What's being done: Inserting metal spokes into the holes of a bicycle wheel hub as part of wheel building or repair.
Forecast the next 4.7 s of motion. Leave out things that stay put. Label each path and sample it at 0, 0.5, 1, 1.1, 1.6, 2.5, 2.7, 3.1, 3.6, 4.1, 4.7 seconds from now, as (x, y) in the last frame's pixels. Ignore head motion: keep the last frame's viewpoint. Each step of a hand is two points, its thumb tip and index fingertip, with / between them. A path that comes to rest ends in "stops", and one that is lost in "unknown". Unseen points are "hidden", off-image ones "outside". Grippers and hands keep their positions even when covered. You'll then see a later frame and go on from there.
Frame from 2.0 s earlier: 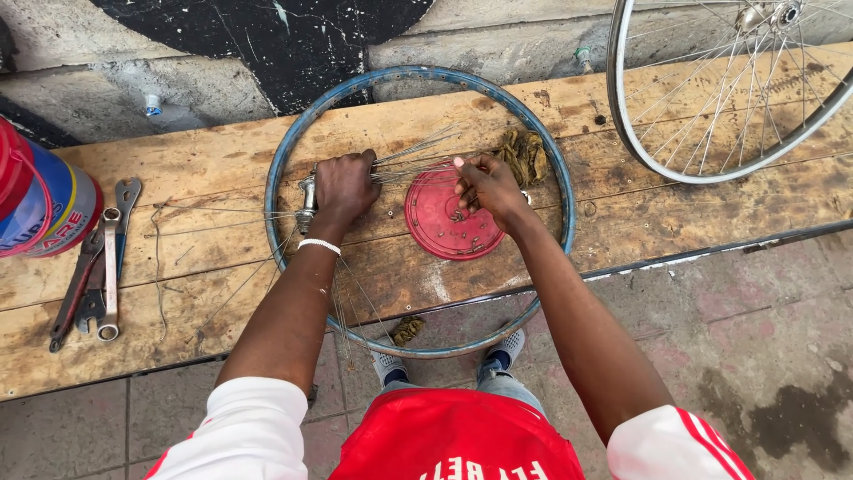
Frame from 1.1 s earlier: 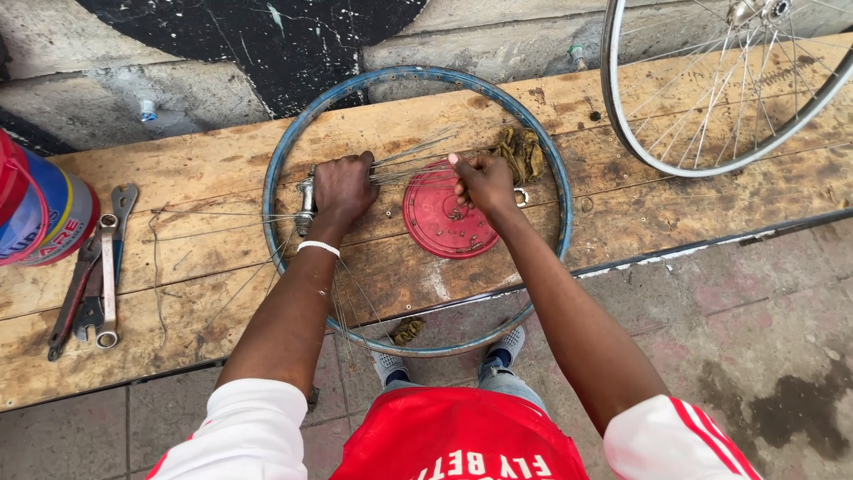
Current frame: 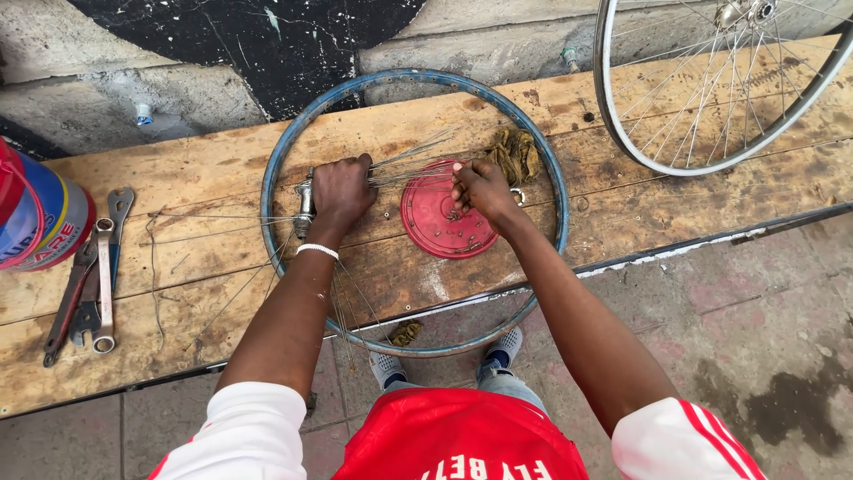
right hand: (455, 166)/(453, 183) (458, 155)/(454, 193) (460, 161)/(455, 180) (453, 165)/(452, 185) (461, 228)/(445, 217) (462, 216)/(458, 209) (467, 202)/(467, 194) (457, 160)/(450, 152) (454, 166)/(449, 160) stops

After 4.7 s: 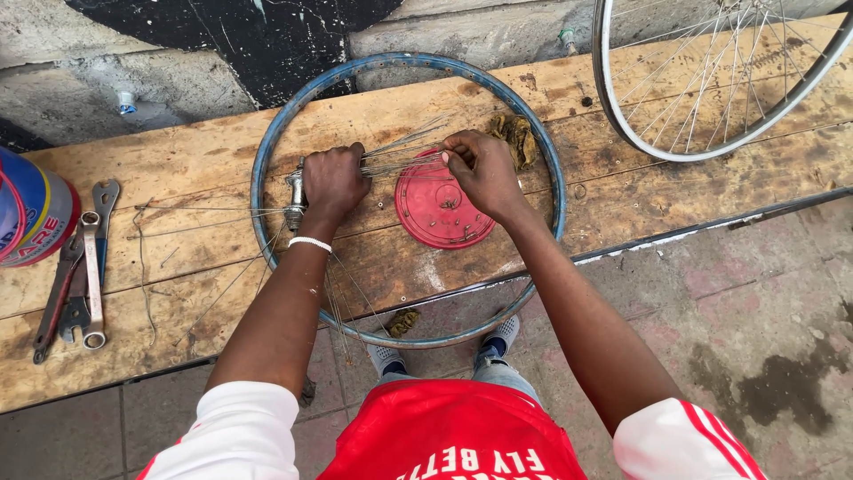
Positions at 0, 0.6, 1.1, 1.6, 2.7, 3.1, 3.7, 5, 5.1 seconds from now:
right hand: (451, 156)/(446, 152) (446, 157)/(447, 179) (444, 148)/(444, 166) (441, 144)/(448, 171) (435, 152)/(441, 161) (435, 147)/(441, 178) (460, 129)/(449, 162) (442, 144)/(444, 163) (439, 137)/(445, 171)

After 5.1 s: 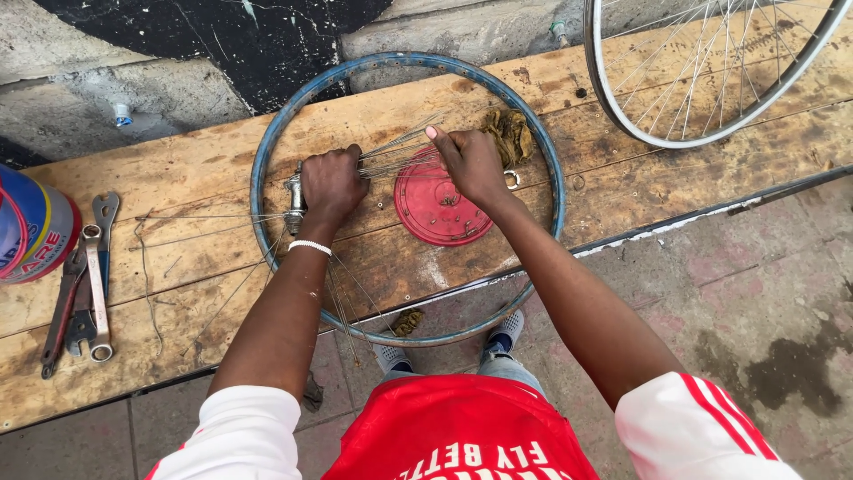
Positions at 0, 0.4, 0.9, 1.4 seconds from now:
right hand: (436, 133)/(443, 167) (443, 125)/(443, 171) (448, 150)/(445, 155) (452, 180)/(449, 169)

